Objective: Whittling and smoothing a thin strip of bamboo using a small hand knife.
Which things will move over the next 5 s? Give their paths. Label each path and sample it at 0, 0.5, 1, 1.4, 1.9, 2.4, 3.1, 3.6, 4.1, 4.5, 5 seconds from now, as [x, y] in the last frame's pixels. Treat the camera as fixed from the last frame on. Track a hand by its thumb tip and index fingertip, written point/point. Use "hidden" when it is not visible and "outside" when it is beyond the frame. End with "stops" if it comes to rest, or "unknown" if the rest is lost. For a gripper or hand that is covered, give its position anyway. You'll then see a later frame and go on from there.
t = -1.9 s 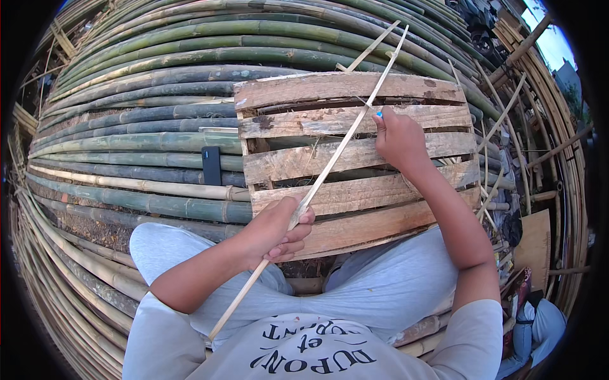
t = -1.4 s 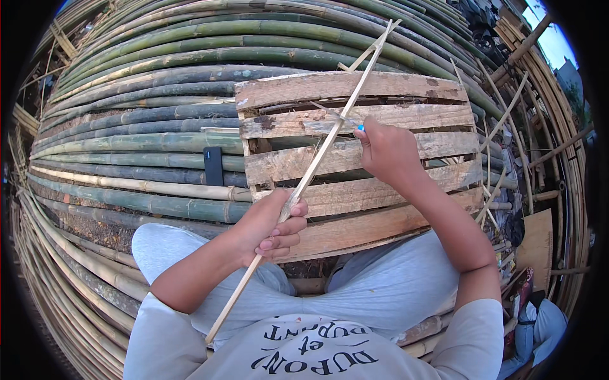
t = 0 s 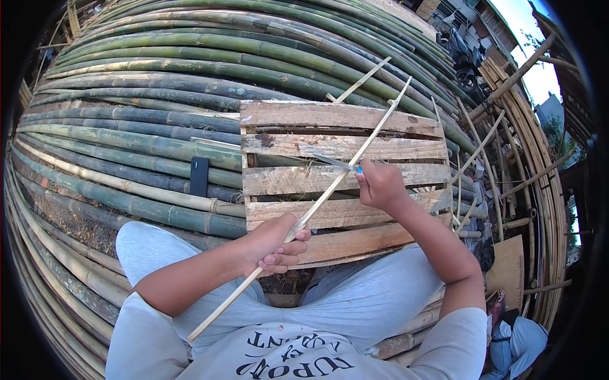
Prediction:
thin pale bamboo strip: [319, 202] [319, 202] [322, 201] [321, 199] [318, 196] [315, 189] [315, 173] [320, 187] [313, 181] stops
small knife with blue handle: [346, 166] [387, 135] [406, 118] [394, 117] [403, 113] [385, 152] [373, 182] [323, 201] [317, 184] [329, 168] [300, 196]
left hand: [299, 227]/[297, 237] [298, 227]/[297, 238] [297, 226]/[296, 236] [295, 227]/[294, 236] [294, 224]/[293, 234] [289, 209]/[284, 226] [282, 199]/[276, 219] [291, 208]/[288, 228] [288, 204]/[286, 223] [288, 206]/[287, 226] [289, 212]/[290, 230]
right hand: [360, 167]/[371, 170] [388, 141]/[396, 147] [404, 125]/[410, 133] [394, 125]/[401, 129] [411, 123]/[413, 138] [388, 160]/[400, 172] [385, 187]/[394, 197] [333, 206]/[344, 209] [327, 198]/[339, 198] [329, 186]/[341, 189] [320, 200]/[332, 201]

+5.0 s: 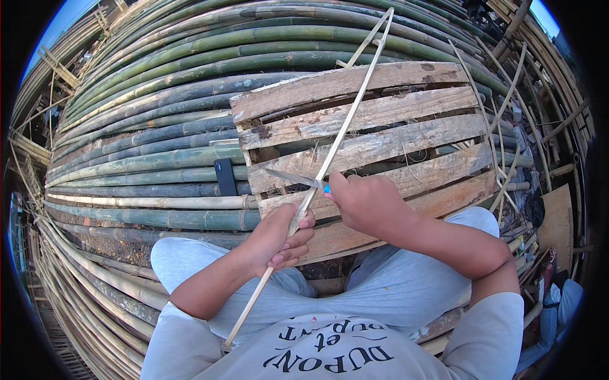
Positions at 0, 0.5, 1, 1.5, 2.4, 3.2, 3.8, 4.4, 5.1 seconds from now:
thin pale bamboo strip: [324, 168] [325, 170] [325, 169] [330, 167] [323, 168] [319, 171] [322, 170] [336, 166] [330, 156]
small knife with blue handle: [313, 183] [321, 179] [320, 179] [334, 159] [313, 191] [356, 118] [330, 174] [348, 134] [331, 177]
left hand: [301, 205]/[302, 226] [302, 205]/[304, 224] [300, 207]/[303, 226] [302, 204]/[306, 225] [299, 206]/[303, 226] [296, 199]/[298, 225] [299, 196]/[305, 222] [311, 202]/[323, 236] [302, 194]/[313, 217]
right hand: [337, 184]/[350, 183] [335, 187]/[346, 181] [341, 173]/[355, 172] [343, 166]/[354, 162] [338, 188]/[350, 184] [359, 145]/[374, 146] [335, 182]/[353, 183] [337, 150]/[350, 172] [346, 189]/[348, 184]

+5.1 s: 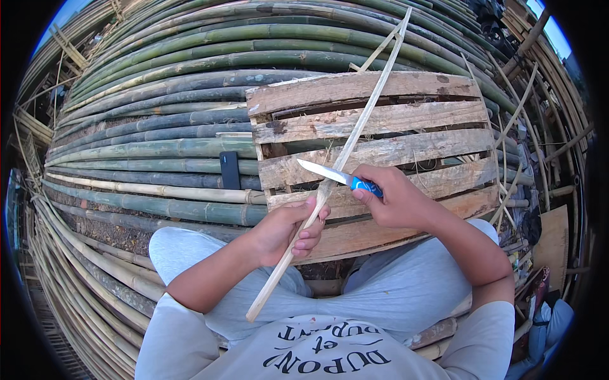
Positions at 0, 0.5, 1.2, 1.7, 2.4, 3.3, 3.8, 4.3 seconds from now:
small knife with blue handle: [343, 178] [337, 184] [334, 182] [332, 180] [335, 180] [331, 180] [351, 150] [335, 162]
right hand: [357, 191]/[359, 187] [347, 195]/[362, 195] [339, 195]/[360, 191] [338, 194]/[359, 191] [343, 186]/[362, 183] [340, 190]/[360, 189] [341, 176]/[346, 171] [336, 177]/[338, 176]

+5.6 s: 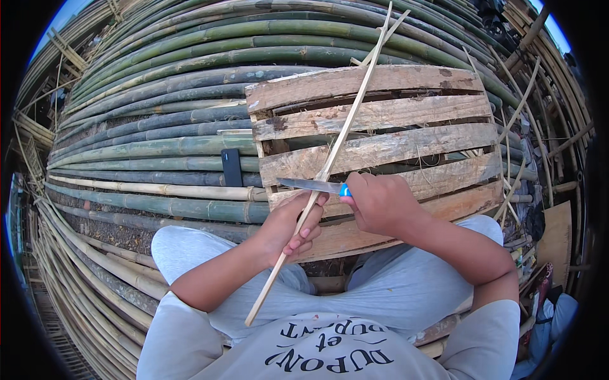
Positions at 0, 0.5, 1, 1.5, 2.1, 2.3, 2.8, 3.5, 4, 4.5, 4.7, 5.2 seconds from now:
thin pale bamboo strip: [333, 157] [325, 156] [337, 155] [341, 155] [339, 162] [340, 164] [342, 156] [348, 165] [354, 168] [356, 163] [356, 163] [349, 156]
small knife with blue handle: [329, 187] [341, 142] [350, 155] [339, 172] [337, 173] [351, 153] [353, 157] [360, 138] [369, 132] [367, 137] [367, 138] [338, 181]
left hand: [313, 192]/[323, 203] [307, 182]/[315, 198] [316, 184]/[339, 189] [313, 182]/[332, 204] [316, 199]/[321, 225] [317, 199]/[322, 226] [320, 189]/[337, 187] [322, 198]/[350, 218] [300, 179]/[328, 180] [305, 180]/[323, 180] [312, 182]/[336, 189] [318, 199]/[320, 227]
right hand: [341, 199]/[359, 195] [359, 143]/[376, 146] [360, 162]/[372, 167] [349, 181]/[366, 182] [349, 180]/[366, 180] [356, 168]/[374, 169] [359, 167]/[374, 174] [347, 160]/[358, 178] [356, 151]/[366, 170] [354, 155]/[365, 172] [353, 154]/[364, 172] [352, 185]/[371, 187]

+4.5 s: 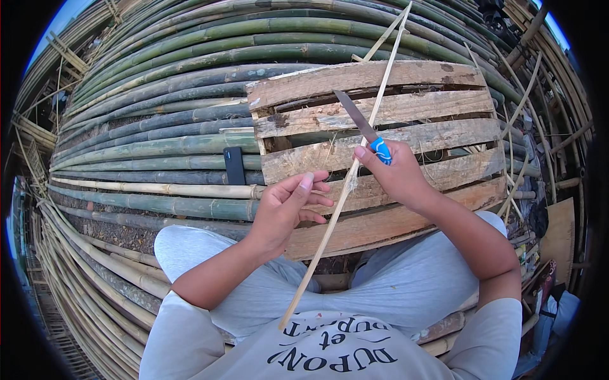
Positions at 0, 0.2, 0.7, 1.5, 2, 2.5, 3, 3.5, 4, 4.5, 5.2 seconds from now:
thin pale bamboo strip: [358, 160] [358, 160] [350, 152] [348, 148] [341, 152] [338, 148] [321, 146] [327, 142] [331, 149] [330, 156] [335, 158]
small knife with blue handle: [368, 133] [368, 134] [340, 178] [344, 161] [334, 175] [340, 163] [382, 117] [361, 147] [340, 173] [333, 177] [336, 181]
left hand: [306, 177]/[325, 177] [314, 179]/[338, 185] [320, 196]/[322, 224] [317, 187]/[320, 219] [314, 187]/[317, 217] [313, 181]/[317, 210] [302, 175]/[323, 199] [317, 181]/[327, 186] [314, 182]/[324, 202] [313, 184]/[319, 208] [313, 186]/[316, 213]
right hand: [356, 151]/[367, 168] [355, 150]/[366, 168] [354, 182]/[373, 184] [354, 166]/[372, 161] [344, 180]/[365, 173] [347, 168]/[364, 161] [388, 127]/[400, 134] [369, 154]/[379, 158] [344, 184]/[361, 183] [338, 184]/[357, 181] [345, 181]/[366, 180]

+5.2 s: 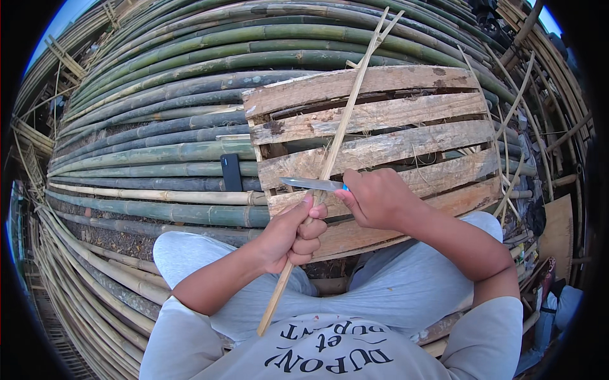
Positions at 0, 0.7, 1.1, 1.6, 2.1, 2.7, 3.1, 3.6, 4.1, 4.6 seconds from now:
thin pale bamboo strip: [329, 163] [340, 164] [348, 167] [352, 164] [348, 164] [350, 166] [351, 162] [350, 165] [347, 159] [350, 160]
small knife with blue handle: [330, 186] [341, 159] [356, 150] [389, 97] [386, 95] [349, 169] [346, 171] [372, 131] [348, 166] [349, 167]
left hand: [308, 192]/[311, 217] [311, 198]/[311, 224] [316, 200]/[315, 226] stops
right hand: [339, 186]/[360, 185] [352, 154]/[369, 156] [368, 144]/[384, 151] [391, 107]/[404, 122] [393, 103]/[403, 120] [356, 170]/[374, 179] [357, 171]/[375, 179] [368, 143]/[385, 157] [355, 171]/[375, 182] [355, 170]/[376, 179]

